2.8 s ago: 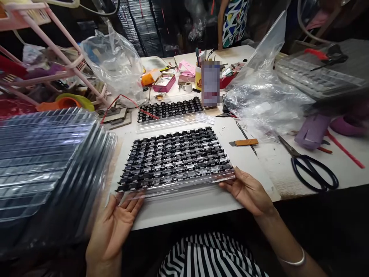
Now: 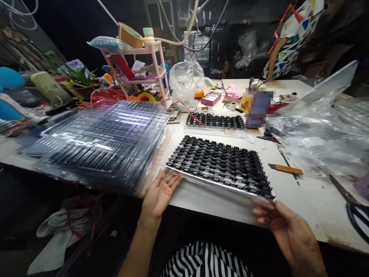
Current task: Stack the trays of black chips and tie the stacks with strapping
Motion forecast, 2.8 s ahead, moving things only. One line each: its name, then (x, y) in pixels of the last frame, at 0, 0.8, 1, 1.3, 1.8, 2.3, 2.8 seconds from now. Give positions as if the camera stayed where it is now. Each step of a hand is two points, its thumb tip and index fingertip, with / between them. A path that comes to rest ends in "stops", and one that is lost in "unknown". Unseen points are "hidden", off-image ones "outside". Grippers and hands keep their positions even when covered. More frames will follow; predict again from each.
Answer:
clear plastic tray of black chips: (219, 164) (204, 187) (201, 183) (214, 174) stops
left hand: (163, 170)/(170, 166) (177, 196)/(170, 178) (186, 162)/(181, 153) (226, 149)/(220, 141) (168, 161)/(168, 156) (173, 151)/(173, 149) (168, 150)/(170, 144)
right hand: (273, 200)/(263, 201) (252, 180)/(244, 174) (238, 235)/(223, 217) (187, 243)/(181, 210) (292, 188)/(282, 181) (264, 170)/(258, 162) unknown

